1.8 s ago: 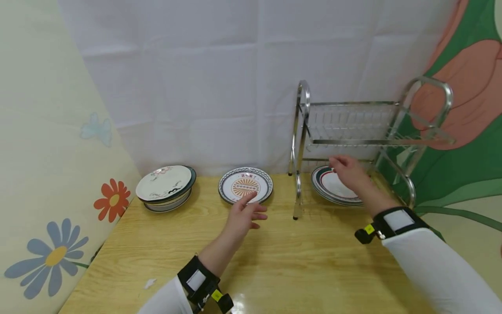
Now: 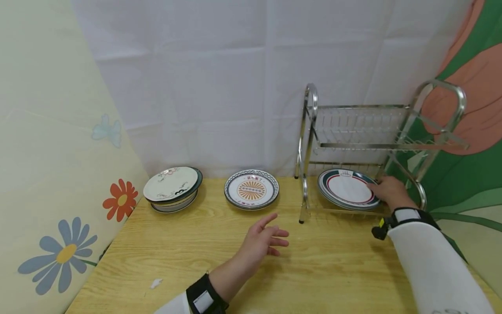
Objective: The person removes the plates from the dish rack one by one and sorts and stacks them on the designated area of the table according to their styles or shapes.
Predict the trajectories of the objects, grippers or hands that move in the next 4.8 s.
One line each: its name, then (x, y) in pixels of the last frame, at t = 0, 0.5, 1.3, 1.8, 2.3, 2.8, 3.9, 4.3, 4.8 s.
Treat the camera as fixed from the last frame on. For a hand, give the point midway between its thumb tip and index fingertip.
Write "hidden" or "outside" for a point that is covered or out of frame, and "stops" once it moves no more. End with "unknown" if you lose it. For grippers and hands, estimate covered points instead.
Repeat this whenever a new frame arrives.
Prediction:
white plate with teal rim and red ring: (350, 188) (352, 188) (353, 186) (356, 184) (359, 180) (337, 193) (270, 202) stops
left hand: (288, 219) (285, 216) (282, 214) (278, 212) (273, 208) (271, 207) (252, 195) stops
right hand: (387, 186) (390, 184) (393, 181) (396, 175) (398, 171) (368, 175) (308, 182) stops

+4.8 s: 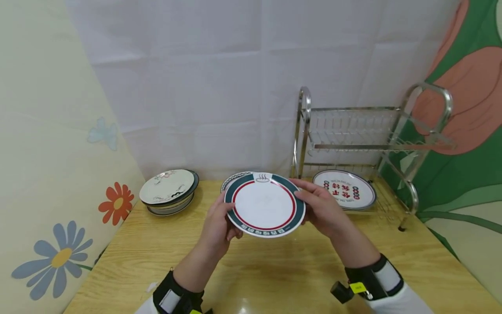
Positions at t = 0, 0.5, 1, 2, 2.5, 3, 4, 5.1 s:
white plate with teal rim and red ring: (264, 204) (265, 200) (258, 182) (250, 182) (248, 188) stops
left hand: (246, 194) (248, 193) (245, 180) (240, 182) (238, 186) (237, 188) (235, 194) (235, 198)
right hand: (301, 186) (304, 184) (301, 184) (276, 209) (273, 214) (271, 216) (271, 220) (271, 220)

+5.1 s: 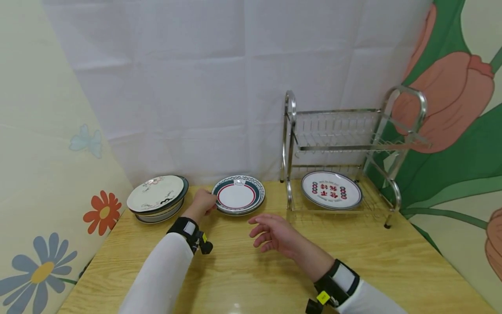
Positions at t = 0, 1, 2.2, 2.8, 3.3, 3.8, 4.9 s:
left hand: (226, 202) (231, 188) (276, 218) (297, 235) (295, 235) (292, 232) (289, 229)
right hand: (262, 222) (269, 198) (339, 157) (366, 163) (370, 179) (369, 187) unknown

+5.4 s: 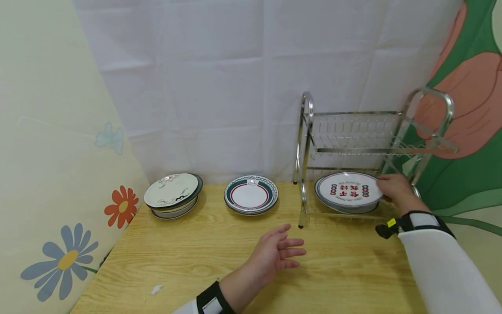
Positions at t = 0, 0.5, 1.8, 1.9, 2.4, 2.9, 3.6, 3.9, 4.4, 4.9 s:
white plate with red Chinese characters: (350, 188) hidden (298, 204) (291, 203) (272, 200) (273, 200) (272, 199) (270, 195) (263, 179) (253, 170)
left hand: (299, 229) (290, 221) (263, 195) (258, 192) (245, 190) (249, 192) (251, 192) (250, 190) (247, 177) (242, 173)

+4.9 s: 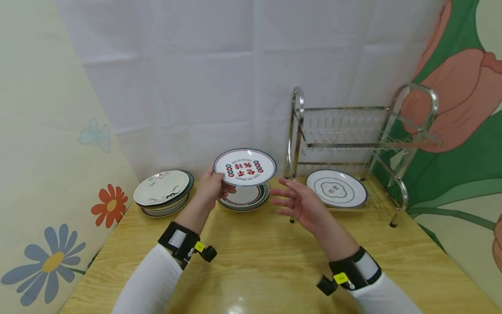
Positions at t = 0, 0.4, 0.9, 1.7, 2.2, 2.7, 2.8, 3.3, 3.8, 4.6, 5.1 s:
white plate with red Chinese characters: (245, 167) (243, 171) (241, 181) (242, 185) stops
left hand: (234, 170) (233, 175) (231, 181) (231, 185) (227, 186) (227, 188) (227, 189) (224, 187) (225, 183) (256, 192) (282, 203)
right hand: (291, 181) (279, 196) (269, 210) (268, 212) (267, 214) (266, 214) (266, 214) (267, 212) (273, 198) (303, 166) (340, 156)

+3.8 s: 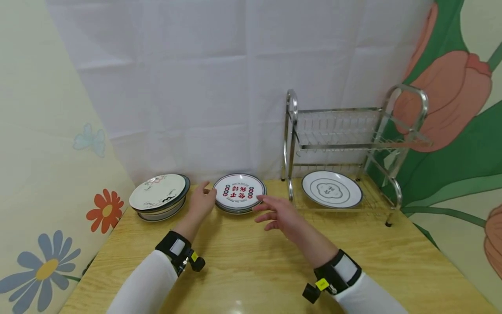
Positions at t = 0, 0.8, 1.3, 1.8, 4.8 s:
left hand: (221, 185) (253, 194) (278, 204) (280, 208) (267, 201)
right hand: (270, 199) (298, 167) (334, 157) (366, 158) (363, 172)

